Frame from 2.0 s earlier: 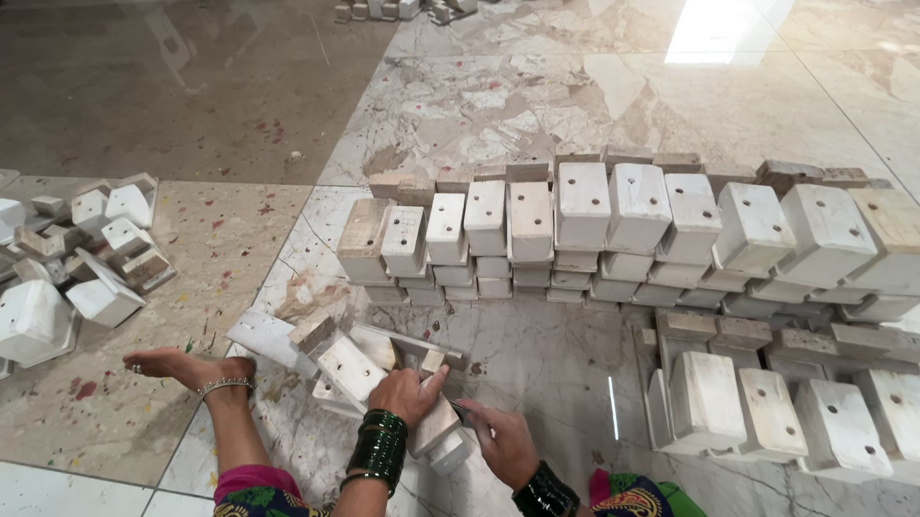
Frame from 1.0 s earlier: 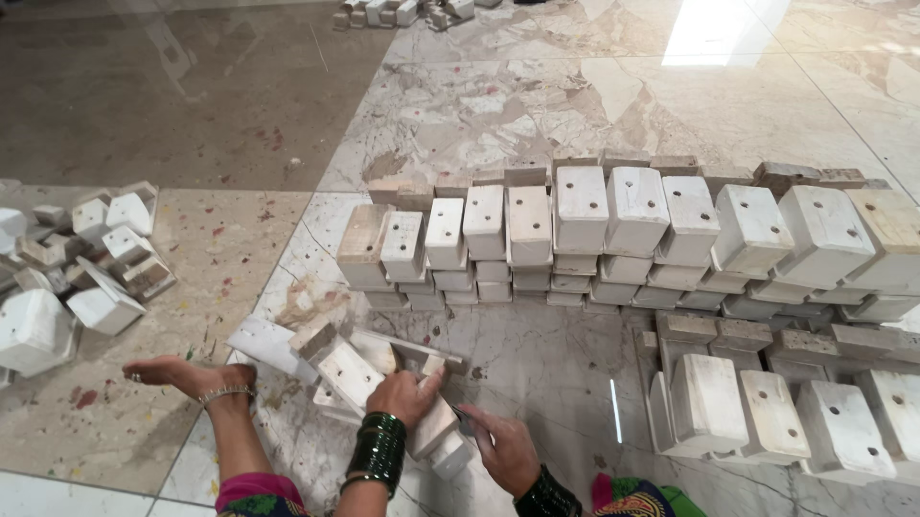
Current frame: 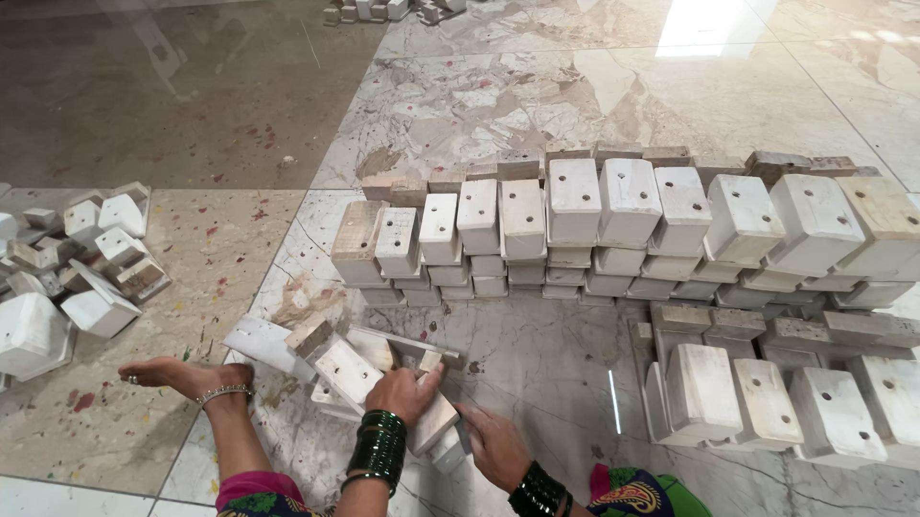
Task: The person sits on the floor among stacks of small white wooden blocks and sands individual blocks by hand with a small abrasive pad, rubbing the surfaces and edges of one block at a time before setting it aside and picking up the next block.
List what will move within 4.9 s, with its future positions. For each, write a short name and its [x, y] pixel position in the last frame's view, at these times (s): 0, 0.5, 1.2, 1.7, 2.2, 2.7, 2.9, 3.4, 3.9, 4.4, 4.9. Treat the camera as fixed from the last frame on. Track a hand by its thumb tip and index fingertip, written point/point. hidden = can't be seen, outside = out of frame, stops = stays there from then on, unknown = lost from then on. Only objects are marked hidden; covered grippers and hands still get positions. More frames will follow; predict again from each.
small grey abrasive pad: [461, 425] [463, 405] [461, 410] [459, 412] [467, 414] [459, 411] [461, 415] [461, 412] [459, 407] stops
left hand: [440, 366]/[419, 387] [447, 365]/[423, 387] [443, 370]/[424, 384] [453, 382]/[428, 392] [451, 367]/[426, 386] [451, 374]/[420, 388] [441, 364]/[415, 379] [449, 372]/[424, 387] [446, 367]/[426, 381] [443, 366]/[424, 380] [459, 375]/[437, 382]

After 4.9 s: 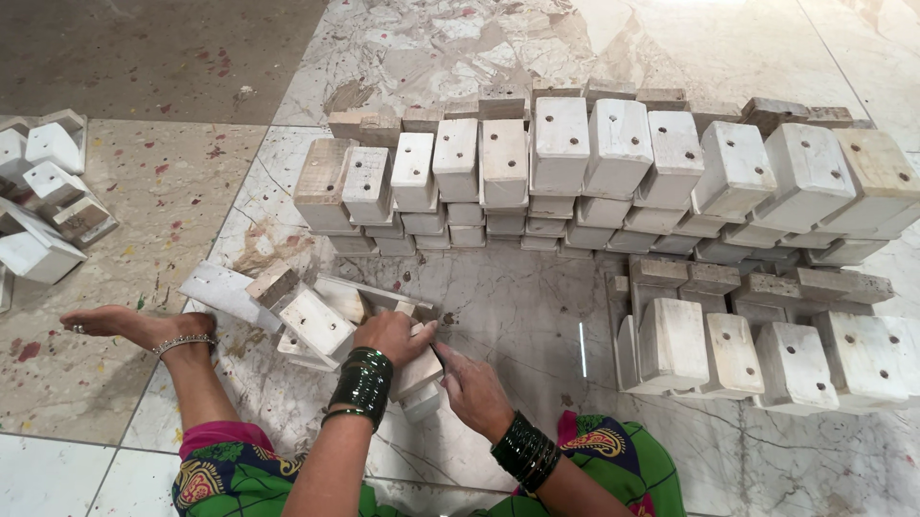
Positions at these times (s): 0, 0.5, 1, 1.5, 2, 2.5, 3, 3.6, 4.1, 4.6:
small grey abrasive pad: [438, 356] [433, 366] [434, 365] [443, 351] [462, 326] [426, 360] [446, 334] [428, 355] [426, 373] hidden
white wooden block on a backing plate: [415, 368] [403, 362] [404, 361] [421, 362] [426, 342] [402, 347] [413, 356] [389, 393] [392, 439] [481, 346]
left hand: [434, 326]/[411, 333] [414, 315]/[394, 329] [413, 313]/[391, 326] [436, 314]/[417, 313] [418, 302]/[410, 289] [382, 320]/[372, 308] [393, 326]/[386, 312] [362, 366]/[365, 355] [397, 471]/[387, 449] [407, 472]/[413, 453]
right hand: [448, 375]/[435, 341] [449, 382]/[430, 344] [446, 382]/[432, 346] [455, 369]/[442, 333] [470, 347]/[464, 310] [428, 385]/[422, 346] [466, 366]/[447, 328] [422, 411]/[425, 358] [457, 404]/[426, 377] [491, 328]/[498, 334]

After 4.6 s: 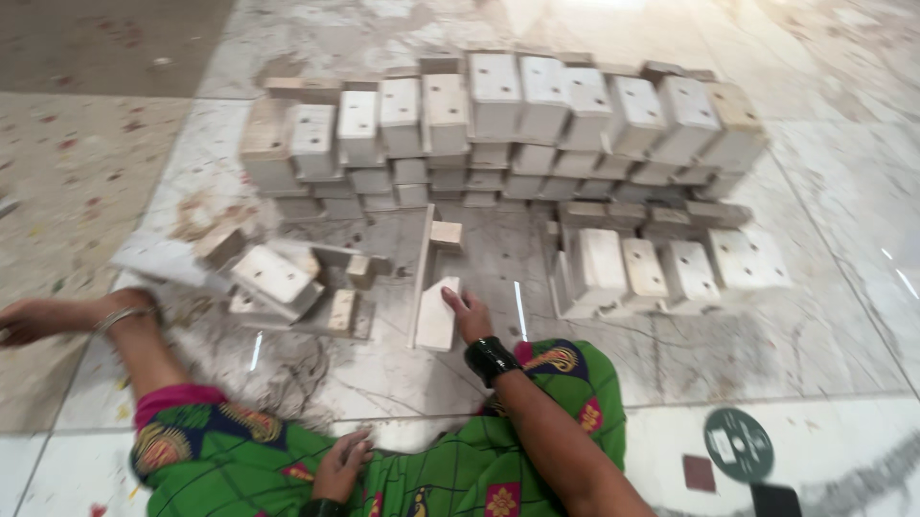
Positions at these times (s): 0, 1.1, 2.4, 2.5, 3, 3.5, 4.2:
white wooden block on a backing plate: [436, 290] [479, 280] [536, 272] stops
white wooden block with two holes and a brown end piece: [263, 271] [263, 271] [263, 271] [263, 271] [263, 271] [292, 273] [391, 324]
left hand: [370, 430]/[375, 414] [369, 446]/[373, 432] [390, 445]/[391, 435] [394, 446]/[394, 434] [415, 443]/[416, 434] [423, 438]/[425, 427] [409, 427]/[408, 411]
right hand: [442, 285]/[448, 294] [465, 302]/[489, 259] [399, 378]/[399, 327] [382, 390]/[379, 339] [308, 310]/[327, 241] [334, 278]/[344, 261] [450, 326]/[437, 324]

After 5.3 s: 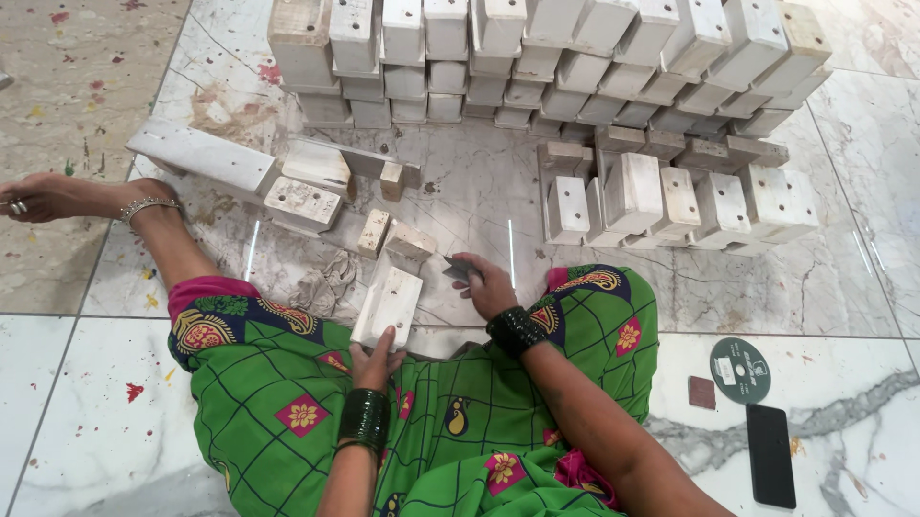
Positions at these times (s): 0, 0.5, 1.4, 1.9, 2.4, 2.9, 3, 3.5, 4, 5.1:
small grey abrasive pad: [457, 269] [407, 249] [432, 275] [417, 261] [425, 263] [409, 309] [382, 327] [400, 337] [450, 269] [433, 285]
white wooden block with two holes and a brown end piece: [392, 292] [392, 295] [406, 295] [402, 296] [403, 293] [400, 291] [400, 285] [402, 288] [429, 305] [424, 299]
left hand: [392, 326]/[376, 330] [404, 334]/[371, 325] [412, 346]/[378, 337] [410, 344]/[379, 336] [407, 339]/[382, 340] [368, 323]/[391, 330] [354, 325]/[395, 328] [367, 320]/[388, 328] [430, 351]/[387, 315] [425, 347]/[382, 321]
right hand: [469, 274]/[453, 254] [417, 261]/[408, 239] [434, 277]/[438, 274] [425, 264]/[427, 262] [431, 272]/[430, 265] [410, 315]/[396, 308] [401, 334]/[391, 325] [411, 333]/[405, 327] [455, 277]/[455, 266] [435, 292]/[423, 280]

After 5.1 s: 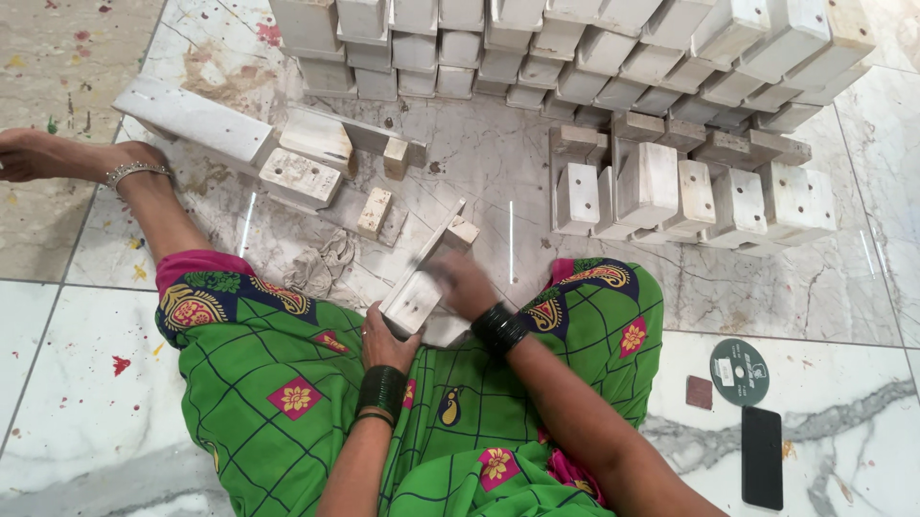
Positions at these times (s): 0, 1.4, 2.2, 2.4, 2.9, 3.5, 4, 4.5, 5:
small grey abrasive pad: [433, 269] [463, 212] [454, 257] [441, 273] [446, 322] [435, 283] [416, 272] stops
white wooden block with two holes and a brown end piece: [423, 283] [409, 277] [404, 277] [407, 277] [412, 275] [418, 278] stops
left hand: [421, 330]/[378, 301] [396, 310]/[379, 307] [417, 325]/[378, 308] [422, 323]/[386, 308] [428, 320]/[391, 307] [427, 326]/[389, 298] stops
right hand: [435, 277]/[423, 263] [472, 216]/[464, 199] [457, 256]/[452, 231] [442, 275]/[441, 262] [451, 321]/[446, 315] [445, 289]/[433, 273] [421, 274]/[416, 276] [433, 271]/[426, 257] [420, 278]/[415, 264]

